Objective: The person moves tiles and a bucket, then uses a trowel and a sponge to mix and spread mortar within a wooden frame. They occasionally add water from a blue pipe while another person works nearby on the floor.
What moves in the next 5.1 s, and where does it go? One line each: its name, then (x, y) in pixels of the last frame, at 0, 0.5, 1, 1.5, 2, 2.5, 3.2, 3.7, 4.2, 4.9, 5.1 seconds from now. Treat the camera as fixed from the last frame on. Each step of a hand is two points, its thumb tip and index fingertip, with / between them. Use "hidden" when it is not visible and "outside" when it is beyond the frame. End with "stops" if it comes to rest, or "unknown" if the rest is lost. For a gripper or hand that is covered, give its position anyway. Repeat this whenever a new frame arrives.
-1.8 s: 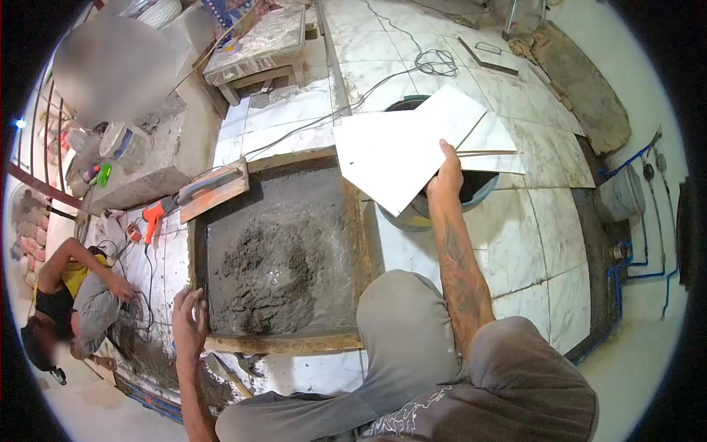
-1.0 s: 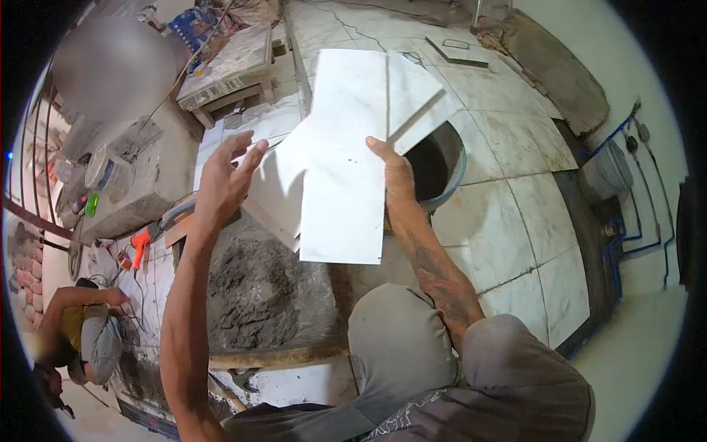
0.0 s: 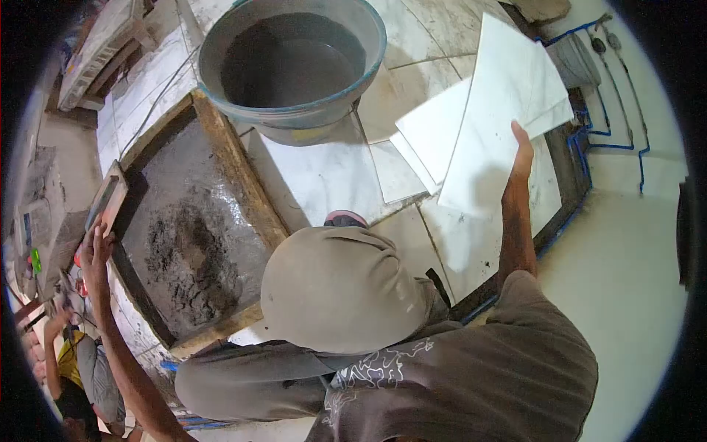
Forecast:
stack of white tile pieces: (488, 119) (475, 188) (468, 224) (459, 226) (461, 228) (462, 222) (484, 201) hidden hidden hidden hidden
blue-handled pointed trowel: (170, 366) (170, 366) (170, 366) (170, 366) (170, 366) (170, 366) (170, 366) (170, 366) (178, 367) (159, 373) (176, 334)
left hand: (94, 231)/(98, 220) (105, 214)/(110, 205) (109, 202)/(114, 193) (112, 215)/(117, 213) (115, 227)/(119, 224) (123, 255)/(125, 252) (136, 292)/(138, 289) (155, 370)/(157, 371) (178, 363)/(178, 371) (163, 381)/(151, 373) (181, 345)/(170, 326)
right hand: (513, 122)/(496, 114) (492, 194)/(480, 190) (483, 230)/(475, 228) (479, 228)/(469, 225) (479, 227)/(470, 224) (465, 242)/(470, 232) (467, 237)/(469, 234) (415, 165)/(416, 158) (191, 272)/(175, 271) (179, 346)/(145, 338) (213, 321)/(197, 299)

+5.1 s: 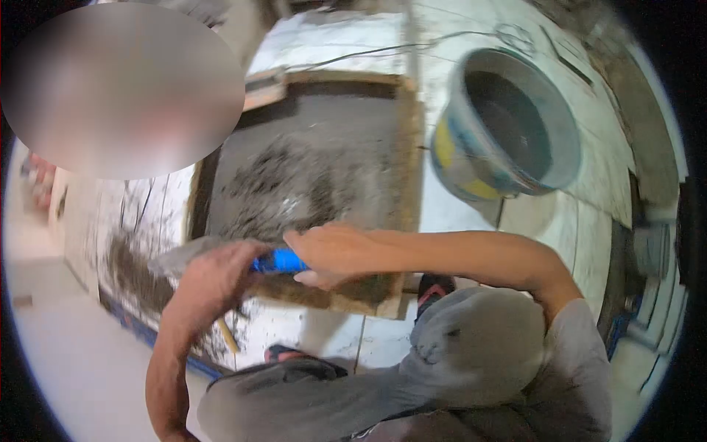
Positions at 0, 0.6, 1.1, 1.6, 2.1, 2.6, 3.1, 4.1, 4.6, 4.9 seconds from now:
blue-handled pointed trowel: (245, 261) (360, 250) (308, 196) (385, 236) (334, 242) (369, 210) (321, 139) (270, 133) (286, 139) (290, 143)
blue square plastic scoop: hidden hidden hidden hidden (532, 124) (432, 89) (254, 196) (257, 227) (262, 217) (255, 216)
left hand: (254, 278)/(262, 251) (487, 126)/(484, 116) (454, 154)/(456, 145) (468, 136)/(465, 133) (538, 121)/(530, 109) (433, 98)/(424, 60) (261, 199)/(257, 177) (267, 231)/(262, 198) (276, 220)/(278, 186) (268, 215)/(266, 190)
right hand: (309, 282)/(305, 249) (384, 267)/(381, 247) (393, 241)/(387, 236) (400, 252)/(396, 230) (389, 267)/(388, 244) (415, 247)/(421, 226) (359, 163)/(372, 143) (291, 146)/(302, 127) (308, 151)/(312, 129) (314, 155)/(320, 130)

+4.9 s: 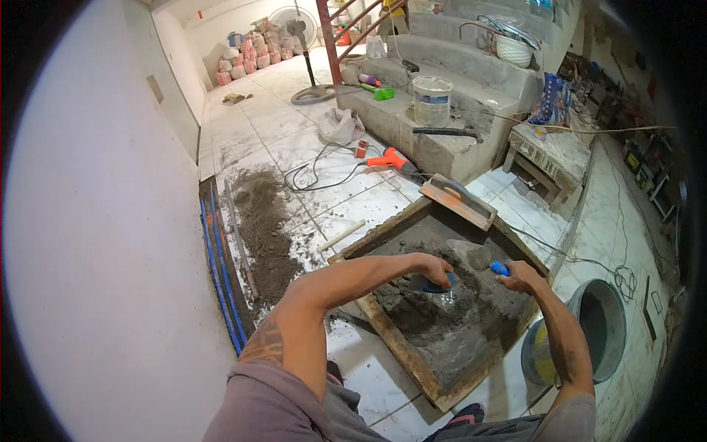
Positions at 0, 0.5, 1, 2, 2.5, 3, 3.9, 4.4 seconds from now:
blue-handled pointed trowel: (484, 262) (493, 263) (500, 275) (460, 300) (497, 324) (472, 317) (470, 317) (489, 287)
blue square plastic scoop: (434, 282) (428, 283) (418, 265) (438, 264) (427, 258) (441, 262) (431, 276) (380, 258)
left hand: (448, 288)/(450, 274) (449, 288)/(440, 277) (440, 268)/(429, 261) (459, 261)/(449, 259) (451, 250)/(431, 232) (463, 256)/(445, 243) (448, 276)/(441, 273) (388, 241)/(389, 244)
right hand: (498, 280)/(506, 269) (509, 280)/(516, 269) (511, 286)/(521, 285) (467, 316)/(479, 309) (504, 333)/(515, 331) (470, 331)/(477, 340) (479, 333)/(490, 328) (489, 292)/(500, 301)

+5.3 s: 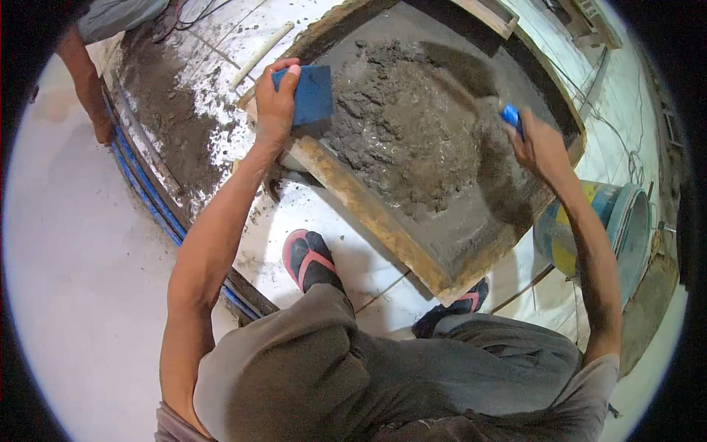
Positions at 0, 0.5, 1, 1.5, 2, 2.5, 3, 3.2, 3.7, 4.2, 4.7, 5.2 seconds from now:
blue-handled pointed trowel: (495, 103) (422, 69) (449, 110) (505, 188) (447, 176) (464, 170) (482, 204) (421, 194) (411, 180) (460, 182) (439, 179) (496, 78)
blue square plastic scoop: (306, 95) (300, 93) (300, 93) (307, 98) (308, 96) (305, 92) (302, 94) (301, 92) (292, 84) (277, 81) (269, 86) (267, 87)
left hand: (295, 68)/(295, 64) (281, 67)/(290, 63) (277, 67)/(287, 64) (289, 71)/(297, 65) (288, 69)/(298, 65) (282, 67)/(291, 62) (277, 70)/(293, 64) (268, 72)/(287, 66) (257, 64)/(274, 60) (241, 65)/(262, 59) (236, 72)/(255, 64) (232, 71)/(251, 64)
right hand: (511, 130)/(525, 119) (432, 87)/(448, 82) (487, 137)/(484, 115) (513, 201)/(524, 188) (455, 198)/(464, 189) (486, 189)/(498, 174) (491, 219)/(502, 205) (426, 212)/(436, 197) (424, 202)/(436, 209) (485, 190)/(478, 217) (469, 198)/(486, 180) (503, 93)/(518, 82)

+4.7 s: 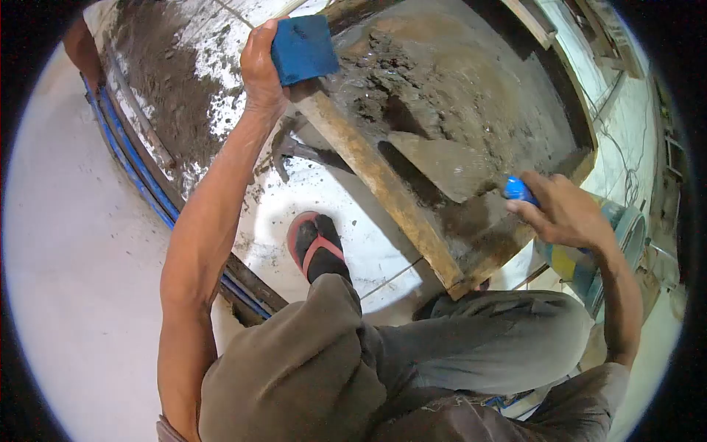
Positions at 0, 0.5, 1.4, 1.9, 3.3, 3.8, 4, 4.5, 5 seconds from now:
blue-handled pointed trowel: (486, 182) (547, 92) (428, 59) (445, 119) (486, 70) (426, 55) (422, 60) (412, 55) (448, 37)
blue square plastic scoop: (303, 49) (300, 48) (299, 48) (302, 48) (281, 41) (265, 36) (269, 36) (278, 30) (280, 30)
left hand: (266, 25)/(288, 21) (262, 24)/(283, 20) (260, 25)/(276, 28) (263, 25)/(279, 28) (236, 26)/(260, 23) (220, 22)/(242, 20) (222, 22)/(243, 18) (234, 12)/(253, 12) (237, 12)/(256, 13)
right hand: (516, 207)/(529, 191) (552, 109)/(566, 101) (467, 71)/(459, 57) (479, 138)/(478, 125) (513, 106)/(523, 85) (461, 68)/(454, 52) (462, 68)/(449, 55) (447, 64)/(433, 53) (473, 46)/(466, 35)

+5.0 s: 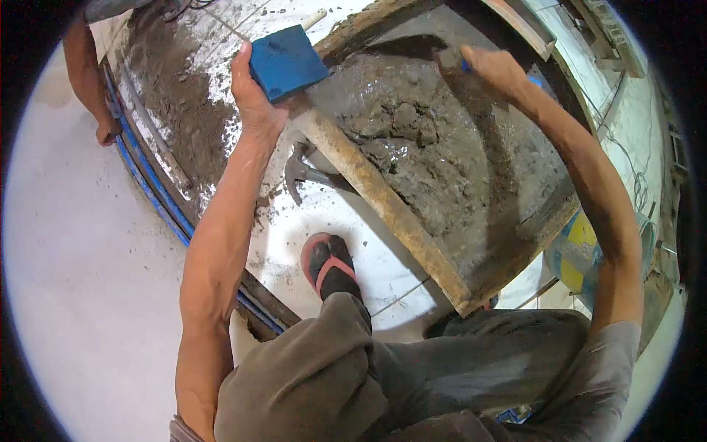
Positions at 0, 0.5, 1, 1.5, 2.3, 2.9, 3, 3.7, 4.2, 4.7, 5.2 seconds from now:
blue-handled pointed trowel: (449, 57) (394, 51) (486, 120) (453, 92) (546, 142) (515, 164) (508, 178) (570, 176) (534, 193) (462, 217) (556, 186)
blue square plastic scoop: (286, 63) (287, 61) (301, 62) (320, 75) (319, 77) (322, 77) (322, 78) (345, 74) (355, 78) (355, 76) (353, 72)
left hand: (244, 47)/(262, 46) (243, 44)/(264, 44) (258, 41)/(280, 40) (290, 50)/(310, 46) (287, 49)/(308, 44) (291, 48)/(312, 45) (293, 47)/(313, 44) (343, 45)/(348, 40) (353, 57)/(354, 46) stops
right hand: (473, 65)/(466, 55) (424, 52)/(414, 42) (518, 134)/(511, 119) (487, 120)/(480, 108) (551, 171)/(560, 160) (519, 191)/(524, 190) (513, 201)/(518, 201) (562, 193)/(574, 195) (521, 210)/(532, 215) (455, 236)/(470, 234) (539, 187)/(538, 197)

